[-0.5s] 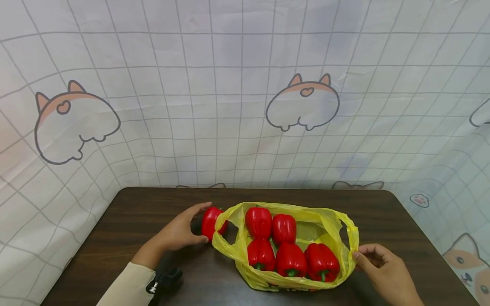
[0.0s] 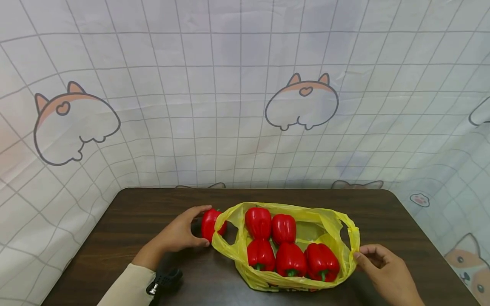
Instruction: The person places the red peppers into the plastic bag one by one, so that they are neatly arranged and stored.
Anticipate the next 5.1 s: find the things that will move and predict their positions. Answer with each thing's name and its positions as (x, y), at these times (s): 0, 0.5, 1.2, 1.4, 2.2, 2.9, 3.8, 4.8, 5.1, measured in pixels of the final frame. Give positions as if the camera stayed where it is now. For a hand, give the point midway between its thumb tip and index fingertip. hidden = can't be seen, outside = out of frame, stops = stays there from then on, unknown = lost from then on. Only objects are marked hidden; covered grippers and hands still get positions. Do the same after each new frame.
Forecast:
red bell pepper: (214, 224) (205, 214) (203, 204) (207, 201) (232, 198) (260, 212) (284, 215) (301, 220) (304, 222)
left hand: (212, 222) (203, 211) (201, 201) (204, 200) (227, 197) (255, 208) (278, 210) (297, 216) (300, 218)

